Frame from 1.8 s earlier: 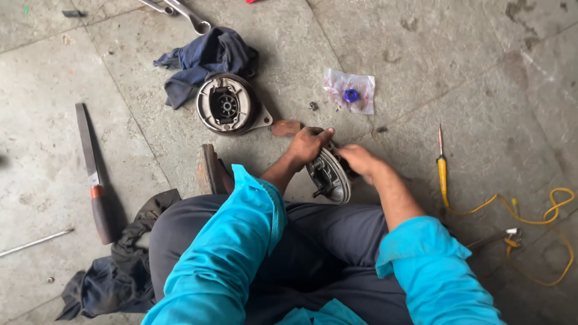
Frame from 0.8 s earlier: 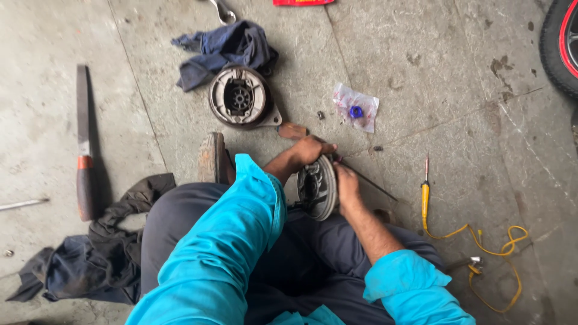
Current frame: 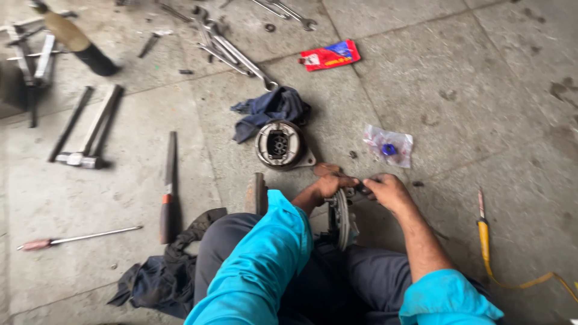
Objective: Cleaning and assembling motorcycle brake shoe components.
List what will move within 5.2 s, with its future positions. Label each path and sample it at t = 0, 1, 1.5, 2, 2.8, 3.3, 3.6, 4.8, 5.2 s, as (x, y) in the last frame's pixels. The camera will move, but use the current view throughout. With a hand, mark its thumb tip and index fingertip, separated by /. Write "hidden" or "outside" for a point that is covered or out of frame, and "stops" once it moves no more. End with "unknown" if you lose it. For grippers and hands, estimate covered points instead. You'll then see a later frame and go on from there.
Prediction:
blue T-handle wrench: hidden hidden hidden hidden hidden hidden hidden (359, 84) (390, 65)
right hand: (365, 181)/(365, 185) (371, 181)/(372, 183) (457, 161)/(407, 136) (468, 154)/(413, 137) (501, 153)/(456, 137) (484, 147)/(440, 137) (479, 145)/(434, 136) (352, 129)/(343, 112) (385, 80)/(389, 87)

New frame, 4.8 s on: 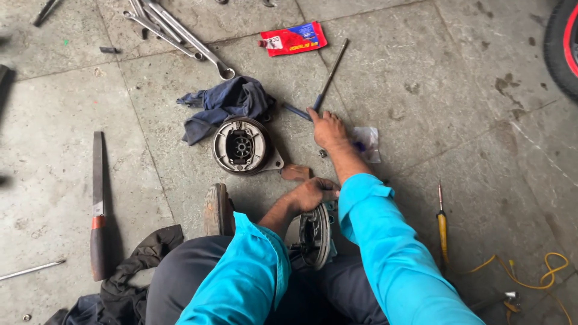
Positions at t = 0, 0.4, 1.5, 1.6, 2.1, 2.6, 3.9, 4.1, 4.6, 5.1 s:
round metal brake backing plate with arm: (316, 235) (314, 235) (318, 229) (317, 229) (315, 229) (328, 242) (322, 233) (322, 240) (318, 246) (319, 245)
blue T-handle wrench: (329, 79) (364, 64) (464, 207) (463, 208) (425, 194) (390, 181) (312, 153) (319, 155) (349, 177) (369, 161)
large silver ring spanner: hidden hidden (497, 305) (497, 305) (497, 305) (497, 305) (497, 305) (489, 310) outside outside
left hand: (340, 194)/(340, 195) (337, 197)/(340, 198) (341, 192)/(340, 196) (341, 191)/(339, 195) (337, 196)/(334, 193) (353, 218)/(351, 216) (331, 204)/(325, 210) (334, 208)/(324, 216) (344, 211)/(336, 215) (349, 210)/(339, 214)
right hand: (321, 128)/(310, 109) (359, 80)/(361, 86) (571, 205)/(486, 196) (567, 210)/(476, 199) (523, 173)/(454, 173) (493, 154)/(431, 155) (477, 314)/(476, 322) (445, 299)/(459, 315) (564, 313)/(562, 318) (576, 162)/outside

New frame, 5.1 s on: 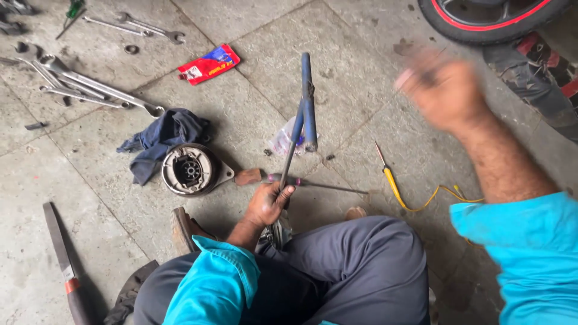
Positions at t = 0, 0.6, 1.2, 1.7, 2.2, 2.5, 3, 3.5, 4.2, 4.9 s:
round metal brake backing plate with arm: (279, 229) (278, 230) (278, 230) (278, 227) (277, 226) (272, 229) (272, 240) stops
blue T-handle wrench: (294, 142) (296, 144) (294, 139) (291, 138) (286, 129) (285, 122) (296, 151) (297, 156) (299, 156) (303, 157)
large silver ring spanner: (423, 68) (439, 27) (348, 72) outside (394, 56) (553, 223) outside (436, 79) (359, 83) (515, 25)
left hand: (292, 189)/(288, 197) (293, 189)/(293, 191) (292, 185)/(291, 191) (292, 183)/(290, 191) (289, 177)/(291, 183) (287, 179)/(284, 191) (293, 193)/(285, 205) stops
right hand: (405, 78)/(406, 64) (404, 93)/(394, 69) (394, 94)/(389, 75) (435, 21)/(436, 26) (414, 105)/(409, 99) (485, 199)/(484, 195) (494, 203)/(493, 201) (411, 91)/(408, 82) (413, 95)/(402, 88) (394, 114)/(388, 112)

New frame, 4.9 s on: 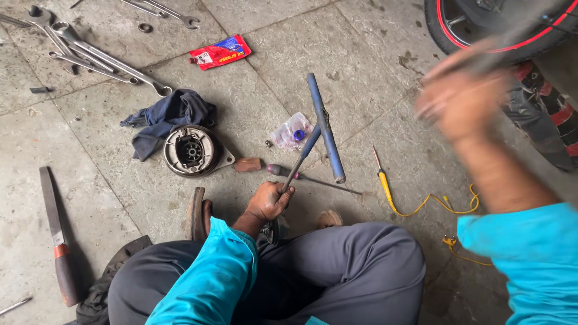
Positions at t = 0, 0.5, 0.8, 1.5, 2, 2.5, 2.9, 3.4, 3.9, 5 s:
round metal brake backing plate with arm: (269, 231) (270, 232) (271, 232) (271, 230) (273, 229) (271, 233) (270, 232) (276, 208) (284, 204) (286, 197)
blue T-handle wrench: (303, 156) (303, 157) (307, 159) (308, 156) (309, 154) (309, 157) (312, 154) (317, 158) (416, 183) (380, 156)
large silver ring spanner: (515, 36) (497, 41) (488, 43) (358, 41) (343, 114) (346, 118) (376, 78) (374, 96) (446, 189) (449, 136)
left hand: (293, 190)/(286, 200) (293, 192)/(286, 202) (294, 193)/(286, 202) (295, 192)/(287, 201) (295, 192)/(287, 201) (294, 194)/(288, 203) (295, 192)/(288, 200) (287, 217)/(261, 178) (285, 236)/(278, 180) (283, 214)/(274, 178)
right hand: (397, 118)/(391, 116) (429, 94)/(430, 96) (459, 57)/(448, 55) (421, 114)/(416, 109) (390, 134)/(380, 116) (387, 135)/(380, 131) (352, 131)/(350, 123) (322, 146)/(326, 141) (492, 190)/(466, 183) (417, 148)/(421, 133)

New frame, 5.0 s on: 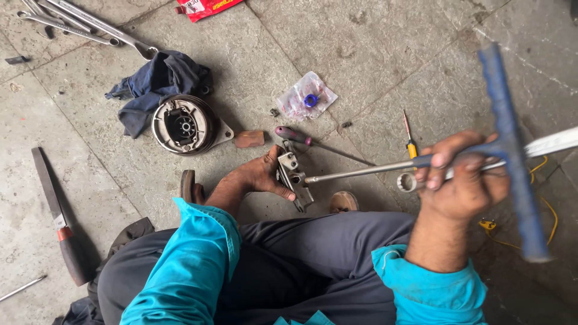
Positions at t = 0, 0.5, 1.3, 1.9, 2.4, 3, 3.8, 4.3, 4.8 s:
blue T-handle wrench: (415, 162) (374, 180) (376, 200) (352, 187) (349, 172) (329, 132) (344, 135) (346, 132) (347, 131)
large silver ring spanner: (533, 149) (521, 172) (531, 214) (466, 166) (451, 166) outside outside outside outside
left hand: (290, 201)/(281, 154) (294, 197)/(283, 147) (297, 194)/(282, 147) (315, 194)/(318, 147) (318, 171)/(319, 160) (320, 158)/(309, 162) stops
right hand: (476, 161)/(485, 135) (410, 182)/(438, 155) (418, 213)/(435, 188) (359, 189)/(365, 179) (351, 193)/(353, 184) outside outside outside outside

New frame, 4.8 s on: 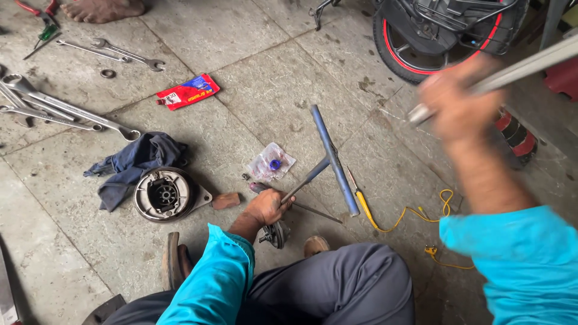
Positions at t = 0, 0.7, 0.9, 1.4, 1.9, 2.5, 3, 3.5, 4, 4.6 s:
round metal brake backing plate with arm: (275, 229) (275, 229) (276, 229) (277, 227) (277, 228) (280, 219) (278, 219) (270, 223) (258, 195) (250, 190)
blue T-handle wrench: (308, 177) (306, 178) (307, 178) (310, 176) (313, 177) (397, 158) (373, 187) (381, 204) (337, 227) (337, 227)
large silver ring spanner: (519, 70) (355, 138) (502, 62) (372, 98) (378, 124) (462, 158) (368, 151) (391, 170) (336, 213) (332, 199)
left hand: (295, 199)/(286, 207) (294, 199)/(285, 206) (293, 199)/(286, 206) (294, 199)/(288, 204) (295, 200)/(290, 204) (289, 231)/(285, 179) (279, 220)/(264, 184) (262, 257)/(277, 208) (255, 200)/(250, 186) (195, 215)/(225, 181)
right hand: (430, 83)/(440, 91) (389, 131)/(386, 124) (407, 99)/(422, 106) (380, 137)/(379, 129) (344, 161)/(362, 159) (423, 162)/(426, 153) (357, 172)/(359, 173) (376, 187)/(376, 186) (342, 228)/(346, 229) (342, 215)/(342, 211)

